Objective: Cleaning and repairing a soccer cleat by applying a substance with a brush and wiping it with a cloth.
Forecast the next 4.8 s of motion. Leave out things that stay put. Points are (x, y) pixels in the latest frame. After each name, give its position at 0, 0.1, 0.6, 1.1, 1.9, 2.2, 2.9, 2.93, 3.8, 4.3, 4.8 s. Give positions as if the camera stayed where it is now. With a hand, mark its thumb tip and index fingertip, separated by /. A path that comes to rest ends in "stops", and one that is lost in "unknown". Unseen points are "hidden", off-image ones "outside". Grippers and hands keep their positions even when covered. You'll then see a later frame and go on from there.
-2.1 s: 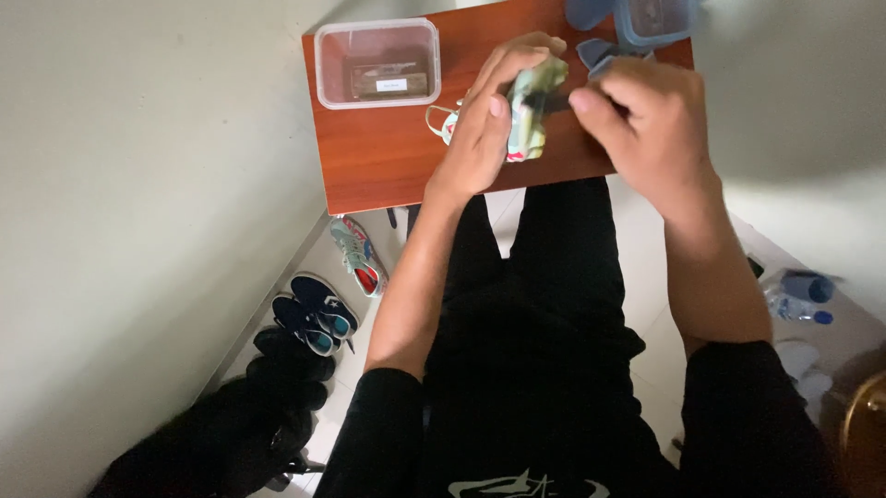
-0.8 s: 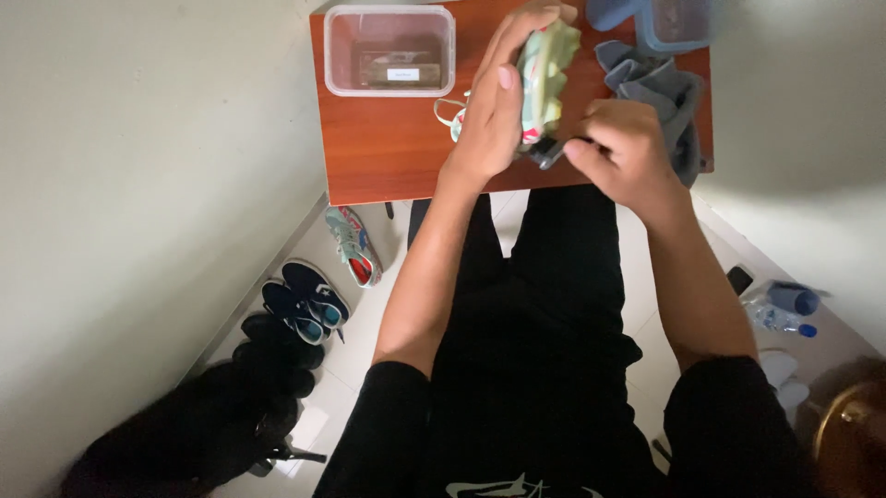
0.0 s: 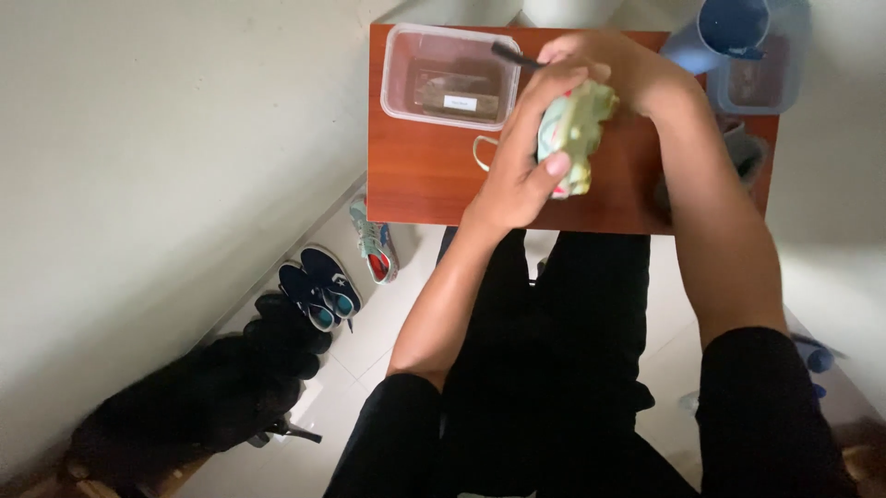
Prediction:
mint green soccer cleat with pink and blue markings: (573, 136) (569, 138) (581, 132) (636, 143) (728, 152) (712, 155) (646, 108) (638, 108) (620, 107) (637, 112) (643, 123)
black brush: (526, 61) (517, 72) (492, 83) (477, 88) stops
gray cloth: (737, 158) (737, 158) (737, 158) (737, 158) (763, 166) (792, 142) (685, 165) (682, 174) (682, 185) (696, 186) (728, 182)
left hand: (576, 157)/(590, 75) (565, 162)/(586, 88) (578, 165)/(606, 94) (637, 177)/(663, 107) (722, 161)/(766, 97) (728, 156)/(745, 89) (644, 91)/(672, 35) (635, 89)/(663, 33) (604, 79)/(633, 22) (621, 96)/(647, 37) (623, 111)/(662, 55)
right hand: (562, 72)/(564, 88) (546, 89)/(525, 66) (522, 85)/(500, 76) (603, 84)/(611, 68) (801, 145)/(781, 140) (749, 143)/(777, 94) (589, 187)/(594, 173) (580, 189)/(586, 175) (581, 180)/(602, 173) (566, 175)/(611, 183) (581, 176)/(623, 192)

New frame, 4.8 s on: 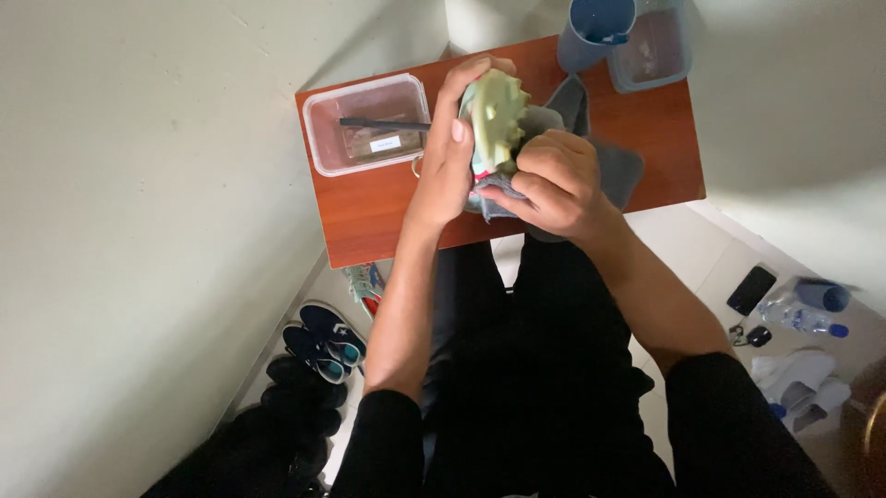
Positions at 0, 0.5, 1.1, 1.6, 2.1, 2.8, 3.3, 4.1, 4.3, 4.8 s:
mint green soccer cleat with pink and blue markings: (494, 125) (499, 141) (505, 151) (518, 136) (549, 142) (553, 106) (493, 153) (403, 216) (394, 216) (395, 210)
black brush: (390, 125) (390, 125) (390, 125) (390, 125) (390, 125) (390, 125) (390, 125) (388, 127) (390, 117) (402, 107)
gray cloth: (588, 155) (521, 197) (567, 161) (589, 153) (619, 145) (637, 145) stops
left hand: (468, 121)/(492, 65) (486, 143)/(519, 92) (515, 183)/(507, 96) (466, 144)/(473, 91) (471, 156)/(481, 109) (510, 96)/(477, 56) (449, 196)/(439, 161) (446, 226)/(430, 191) (448, 222)/(430, 188) (446, 218)/(428, 185)
right hand: (481, 180)/(517, 185) (489, 173)/(525, 175) (570, 64)/(613, 85) (532, 208)/(547, 160) (608, 184)/(592, 159) (495, 217)/(528, 124) (532, 166)/(535, 112) (429, 135)/(412, 119) (405, 121)/(394, 112) (422, 101)/(420, 99)

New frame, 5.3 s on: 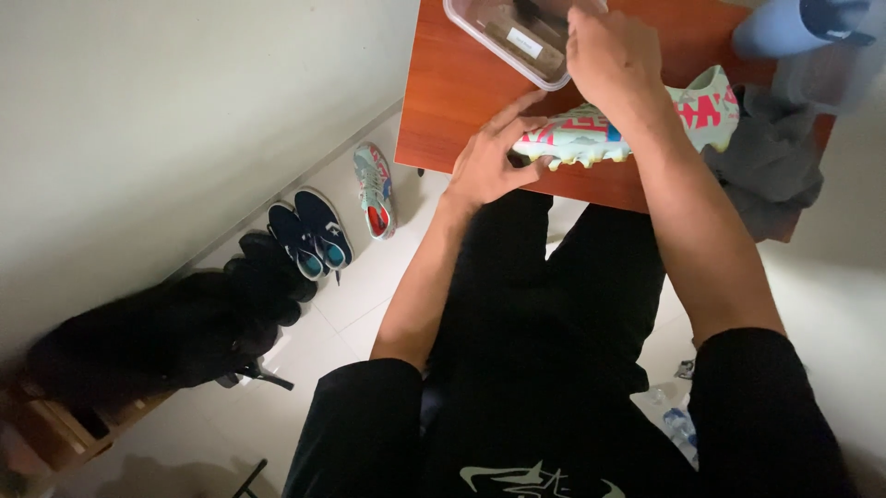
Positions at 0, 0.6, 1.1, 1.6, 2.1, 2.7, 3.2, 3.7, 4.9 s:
mint green soccer cleat with pink and blue markings: (612, 134) (615, 139) (616, 146) (638, 145) (645, 146) (602, 171) stops
black brush: (540, 17) (560, 14) (601, 34) (741, 123) (731, 151) (717, 210) stops
translucent blue plastic container: (828, 75) (828, 75) (828, 75) (828, 75) (828, 75) (803, 115) (801, 116) (869, 140) (619, 19)
clear plastic container with white label: (521, 28) (512, 29) (517, 33) (490, 49) stops
left hand: (546, 167)/(549, 127) (549, 173)/(540, 151) (545, 183)/(550, 138) (565, 192)/(565, 139) (579, 196)/(605, 141) (647, 201)/(679, 137) (717, 213)/(751, 162) (736, 220)/(780, 170) (609, 145)/(585, 86)
right hand: (582, 30)/(583, 34) (593, 21)/(597, 28) (619, 64)/(623, 54) (739, 162)/(738, 153) (721, 168)/(730, 166) (808, 139)/(824, 150) (819, 157)/(797, 174) (885, 190)/(858, 202) (671, 41)/(682, 49)

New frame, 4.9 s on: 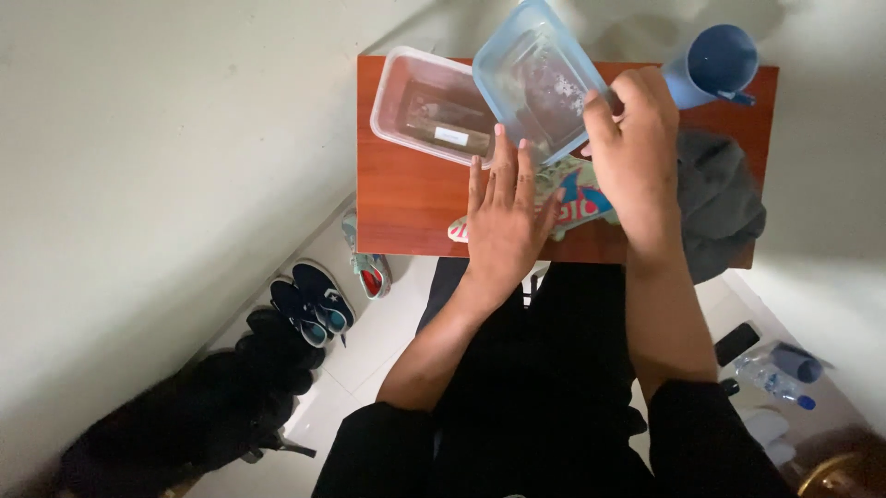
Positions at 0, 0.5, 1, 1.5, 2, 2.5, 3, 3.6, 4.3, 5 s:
translucent blue plastic container: (543, 83) (510, 92) (502, 88) (502, 86) (533, 80) (779, 120) (797, 152) (756, 150) (757, 104) (757, 104)
left hand: (558, 192)/(523, 145) (528, 180)/(504, 149) (518, 179)/(502, 148) (511, 171)/(496, 145) (533, 171)/(527, 144) (731, 203)/(727, 172) (751, 215)/(765, 183) (690, 210)/(736, 173) (717, 203)/(739, 166) (715, 206)/(725, 176)
right hand: (592, 98)/(604, 105) (541, 100)/(564, 107) (529, 105)/(552, 103) (531, 103)/(560, 112) (590, 112)/(598, 135) (829, 153)/(803, 185) (819, 195)/(794, 213) (792, 176)/(774, 187) (758, 173)/(807, 140) (683, 222)/(693, 214)

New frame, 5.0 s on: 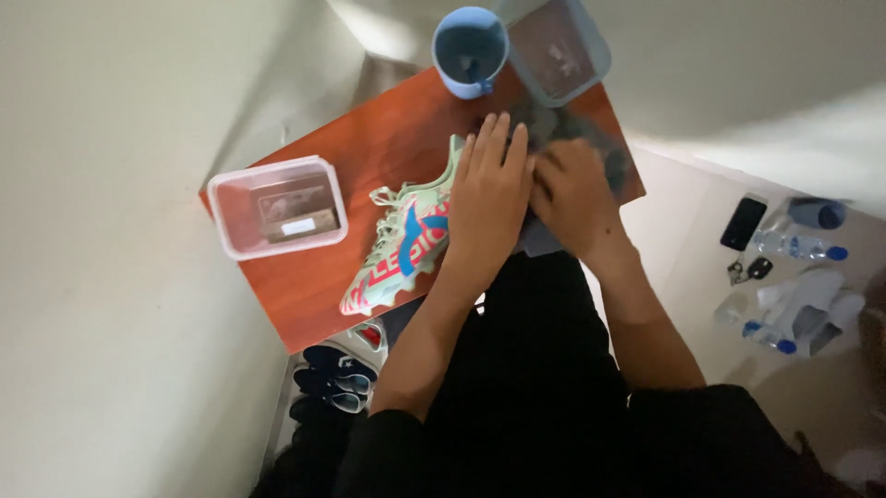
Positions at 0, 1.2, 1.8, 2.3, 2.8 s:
mint green soccer cleat with pink and blue markings: (413, 238) (386, 223) (381, 228) (397, 205) (409, 196)
black brush: hidden (266, 235) (231, 217) (314, 224) (392, 270)
left hand: (533, 155)/(523, 125) (382, 264)/(348, 229) (374, 265)/(343, 237) (399, 267)/(361, 232) (405, 264)/(370, 234)
right hand: (527, 178)/(531, 165) (338, 186)/(340, 171) (289, 165)/(303, 162) (393, 182)/(385, 160) (424, 244)/(452, 238)

